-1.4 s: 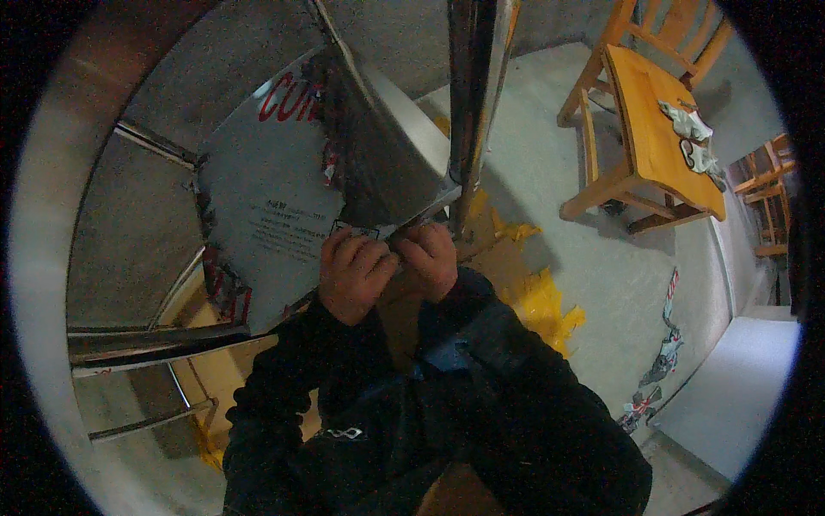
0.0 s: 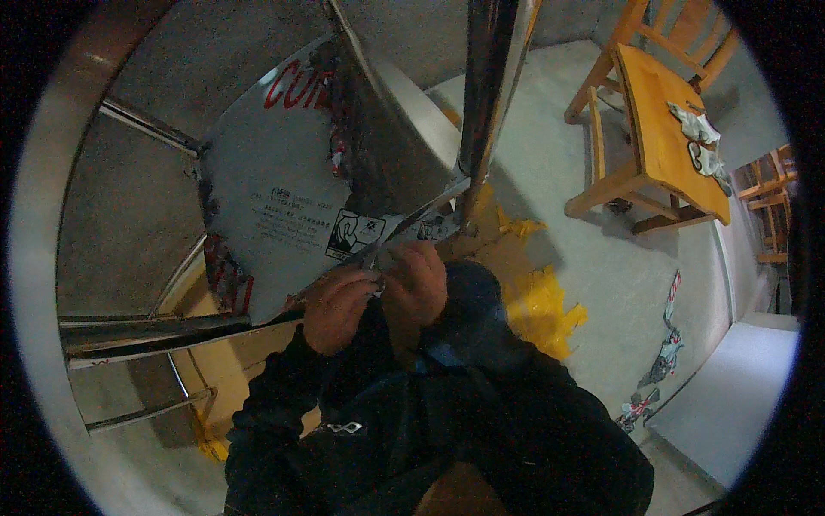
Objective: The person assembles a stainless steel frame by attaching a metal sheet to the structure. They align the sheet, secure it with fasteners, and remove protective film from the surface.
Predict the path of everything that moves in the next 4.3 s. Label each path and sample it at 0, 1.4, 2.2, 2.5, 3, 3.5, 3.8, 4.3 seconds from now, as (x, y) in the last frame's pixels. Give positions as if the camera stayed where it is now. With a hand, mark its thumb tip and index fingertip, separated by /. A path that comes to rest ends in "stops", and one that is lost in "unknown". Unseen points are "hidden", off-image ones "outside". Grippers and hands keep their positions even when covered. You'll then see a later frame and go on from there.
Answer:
grey printed protective film: (278, 196) (282, 197) (284, 218) (284, 213) (294, 213) (300, 210) (291, 206) (297, 211)
left hand: (364, 297)/(370, 287) (381, 297)/(388, 288) (412, 286)/(411, 276) (417, 289)/(420, 279) (365, 307)/(367, 297) (357, 292)/(363, 276) (362, 291)/(361, 276) (363, 295)/(362, 287)
right hand: (387, 274)/(397, 258) (366, 276)/(373, 271) (369, 280)/(375, 280) (367, 278)/(372, 282) (364, 271)/(370, 281) (355, 271)/(372, 285) (358, 271)/(371, 281) (347, 275)/(363, 286)

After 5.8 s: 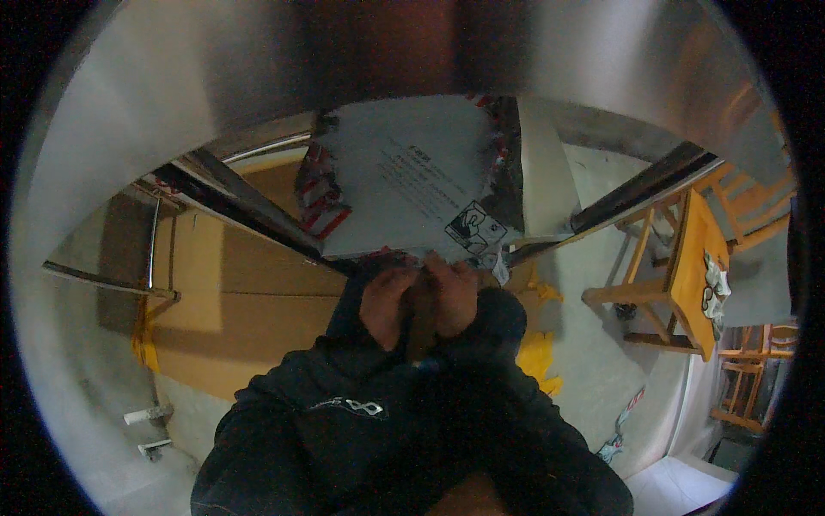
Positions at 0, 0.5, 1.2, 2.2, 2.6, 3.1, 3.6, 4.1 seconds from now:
left hand: (409, 293)/(414, 274) (402, 274)/(402, 270) (397, 275)/(405, 265) (406, 283)/(402, 266) (394, 270)/(404, 263) (386, 261)/(388, 253) (286, 243)/(292, 232) (310, 232)/(314, 211)
right hand: (429, 256)/(422, 265) (433, 261)/(431, 261) (434, 267)/(432, 264) (437, 268)/(437, 272) (436, 272)/(437, 271) (435, 270)/(434, 272) (428, 272)/(433, 259) (424, 274)/(429, 265)

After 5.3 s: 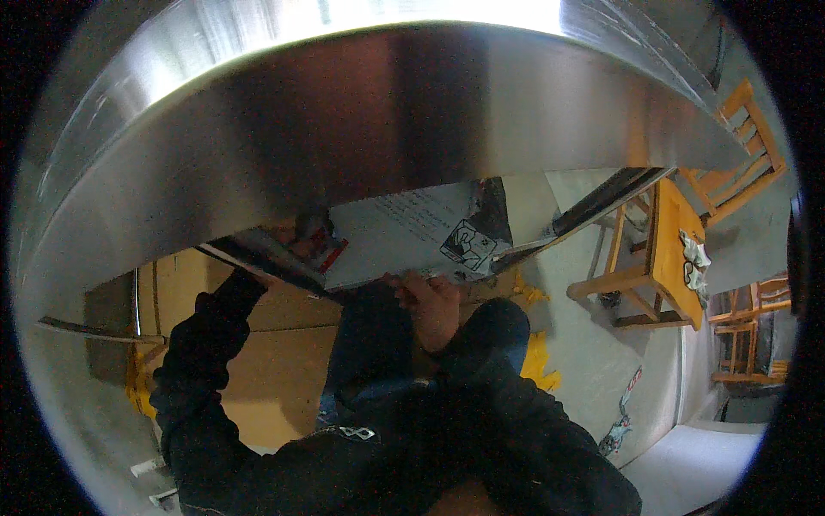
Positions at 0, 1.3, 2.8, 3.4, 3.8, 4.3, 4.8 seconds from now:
grey printed protective film: (406, 230) (400, 215) (403, 217) (404, 204) (397, 194) (408, 198) (410, 196)
left hand: (305, 234)/(313, 228) (317, 224)/(324, 222) (319, 201)/(324, 207) (332, 206)/(330, 207) (334, 198)/(334, 203) (316, 190)/(321, 187) (297, 222)/(300, 211)
right hand: (411, 274)/(402, 278) (412, 279)/(406, 283) (413, 275)/(404, 275) (346, 272)/(330, 259) (333, 257)/(321, 245) (338, 258)/(320, 258) (346, 264)/(331, 261)

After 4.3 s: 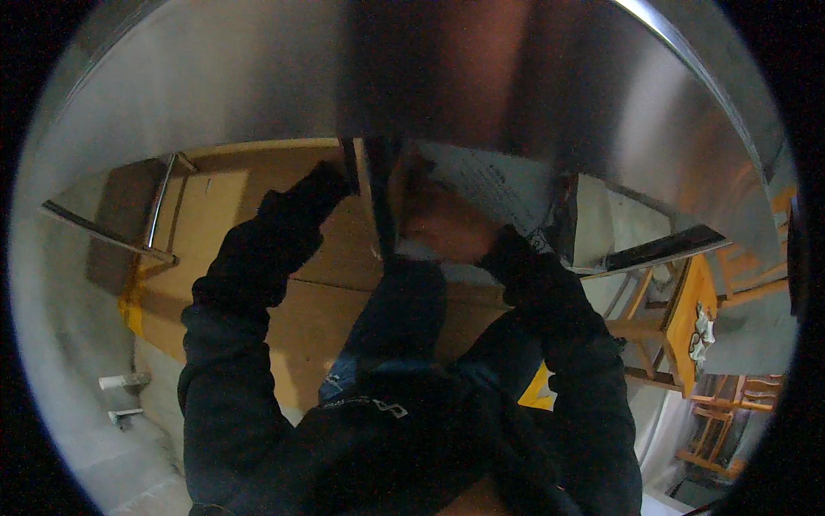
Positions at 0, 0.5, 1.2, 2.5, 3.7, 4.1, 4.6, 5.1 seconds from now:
grey printed protective film: (492, 191) (490, 190) (496, 186) (488, 177) stops
left hand: (400, 153)/(403, 152) (365, 178)/(370, 168) (335, 200)/(343, 210) (398, 259)/(400, 252) (414, 259)/(412, 249) (417, 254)/(414, 243) (415, 264)/(410, 252) (424, 262)/(413, 248)
right hand: (413, 226)/(394, 221) (416, 235)/(401, 227) (412, 242)/(403, 241) (427, 247)/(416, 239) (433, 247)/(415, 232) (437, 237)/(427, 236) (436, 246)/(429, 240) (440, 246)/(436, 243)

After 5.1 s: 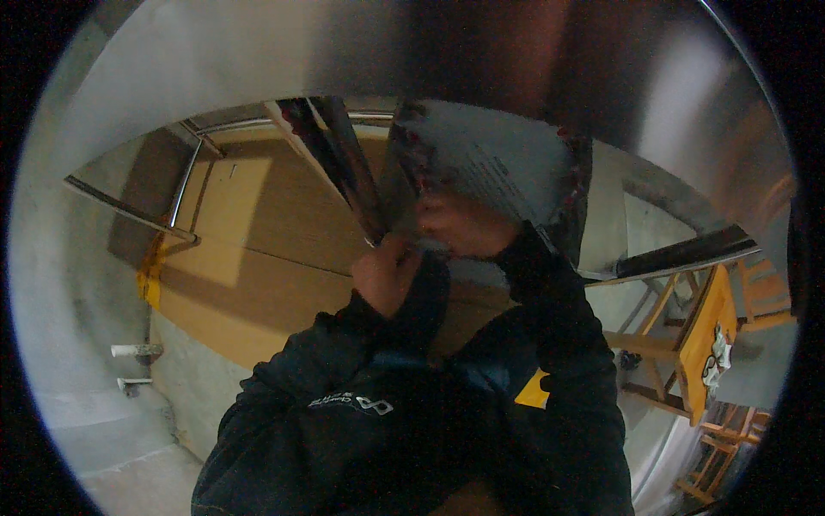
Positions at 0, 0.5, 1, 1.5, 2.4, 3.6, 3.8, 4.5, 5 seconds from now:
grey printed protective film: (492, 168) (494, 171) (493, 165) (494, 156) (492, 160) (502, 159) stops
left hand: (418, 252)/(409, 238) (404, 269)/(397, 264) (375, 250)/(366, 240) (407, 277)/(397, 271) (425, 266)/(416, 256) (434, 242)/(428, 234) (430, 238)/(425, 230) (427, 233)/(428, 234) (437, 219)/(432, 210)
right hand: (432, 237)/(428, 233) (437, 230)/(433, 229) (446, 236)/(443, 229) (444, 241)/(422, 230) (447, 251)/(435, 230) (447, 227)/(439, 221) (445, 225)/(436, 218) (458, 235)/(466, 217) (451, 232)/(457, 221)

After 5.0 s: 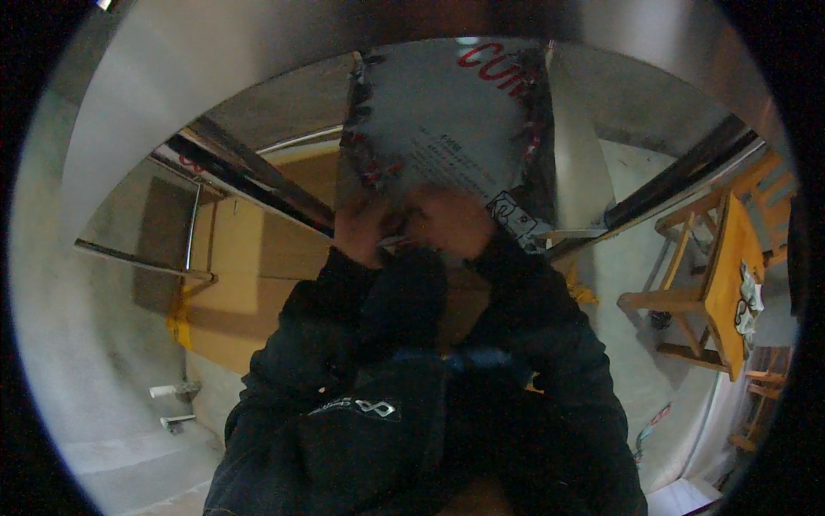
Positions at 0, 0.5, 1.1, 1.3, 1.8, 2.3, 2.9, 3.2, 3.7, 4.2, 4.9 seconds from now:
grey printed protective film: (445, 139) (441, 143) (441, 145) (440, 145) (442, 145) (442, 144) (435, 158) (443, 156) stops
left hand: (395, 213)/(389, 205) (394, 212)/(393, 200) (402, 227)/(383, 208) (429, 243)/(412, 227) (414, 241)/(407, 230) (421, 245)/(417, 235) (402, 261)/(404, 254) (402, 268)/(401, 261) (396, 262)/(393, 264) (399, 257)/(401, 257) (360, 295)/(361, 299)
right hand: (410, 222)/(415, 210) (444, 244)/(432, 232) (440, 228)/(445, 218) (444, 226)/(445, 215) (474, 190)/(481, 183) (444, 237)/(442, 213) (438, 268)/(444, 250) (423, 255)/(426, 258) (413, 260)/(418, 264) (406, 284)/(411, 268) (370, 303)/(368, 307)

